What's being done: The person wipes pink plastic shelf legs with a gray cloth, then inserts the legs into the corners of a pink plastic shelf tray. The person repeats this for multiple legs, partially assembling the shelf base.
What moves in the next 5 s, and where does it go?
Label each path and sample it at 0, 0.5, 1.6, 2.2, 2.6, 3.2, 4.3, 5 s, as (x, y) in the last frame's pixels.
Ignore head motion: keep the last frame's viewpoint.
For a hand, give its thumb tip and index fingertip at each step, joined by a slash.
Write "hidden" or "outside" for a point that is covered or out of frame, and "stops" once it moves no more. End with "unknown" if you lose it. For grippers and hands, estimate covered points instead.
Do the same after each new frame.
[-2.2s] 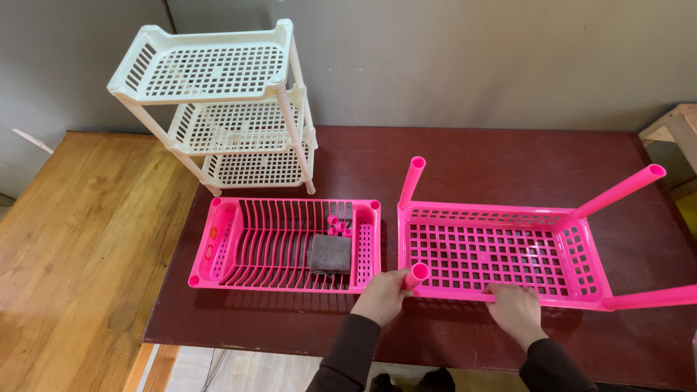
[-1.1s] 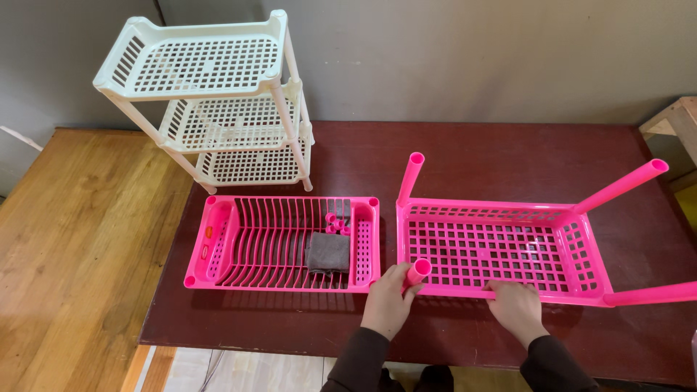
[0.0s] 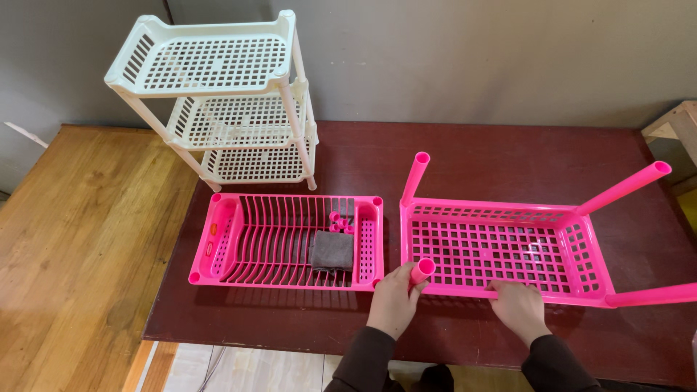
left hand: (425, 281)/(418, 269) (424, 280)/(416, 269) (414, 285)/(424, 265) (421, 285)/(420, 266) (450, 270)/(430, 279) (443, 268)/(431, 274) (451, 273)/(428, 277) (454, 268)/(436, 275)

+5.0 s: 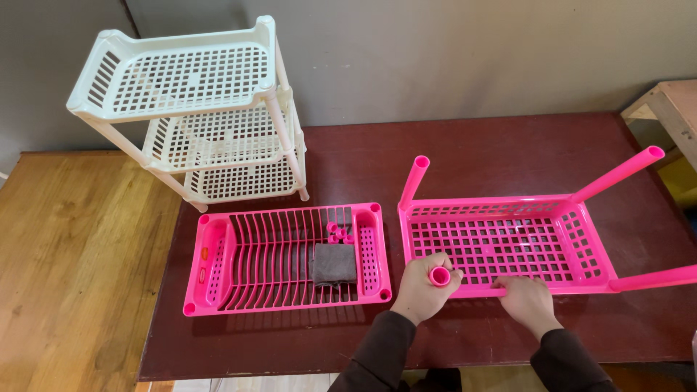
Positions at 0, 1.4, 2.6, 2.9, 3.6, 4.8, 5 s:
pink perforated shelf tray: (500, 246) (499, 253) (526, 213) (528, 211) (536, 211) stops
pink plastic shelf leg: (435, 279) (428, 289) (469, 226) stops
pink slatted dish rack tray: (289, 258) (289, 258) (289, 258) (289, 258) (292, 267) (352, 276) (355, 276)
left hand: (462, 274)/(444, 283) (424, 287)/(417, 278) (469, 253)/(444, 222) (446, 259)/(423, 227) (338, 277)/(314, 257) (384, 302)/(371, 272) (385, 299)/(374, 276)
right hand: (505, 294)/(498, 289) (510, 296)/(500, 285) (565, 259)/(559, 242) (574, 258)/(571, 233) (417, 283)/(420, 262) (445, 291)/(444, 260) (449, 293)/(449, 261)

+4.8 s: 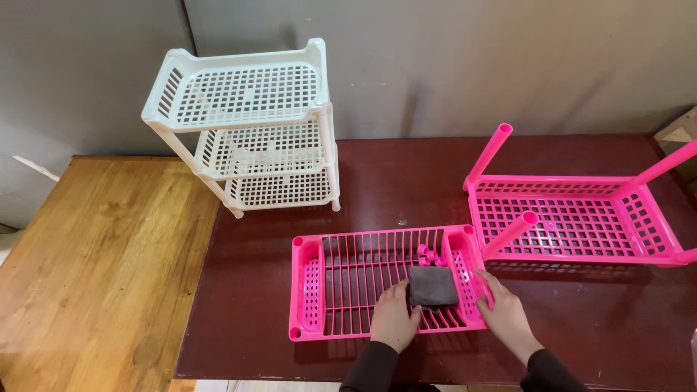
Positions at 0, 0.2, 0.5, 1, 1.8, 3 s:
small pink plastic cap: hidden hidden hidden hidden (426, 265) (464, 237)
left hand: (419, 307)/(405, 278) (419, 305)/(408, 282) (419, 301)/(405, 282) (443, 329)/(432, 286) (419, 347)/(415, 294) (404, 345)/(401, 296)
right hand: (479, 299)/(478, 268) (483, 301)/(483, 270) (481, 294)/(477, 273) (441, 268)/(439, 256) (430, 272)/(429, 262) (463, 234)/(466, 226)

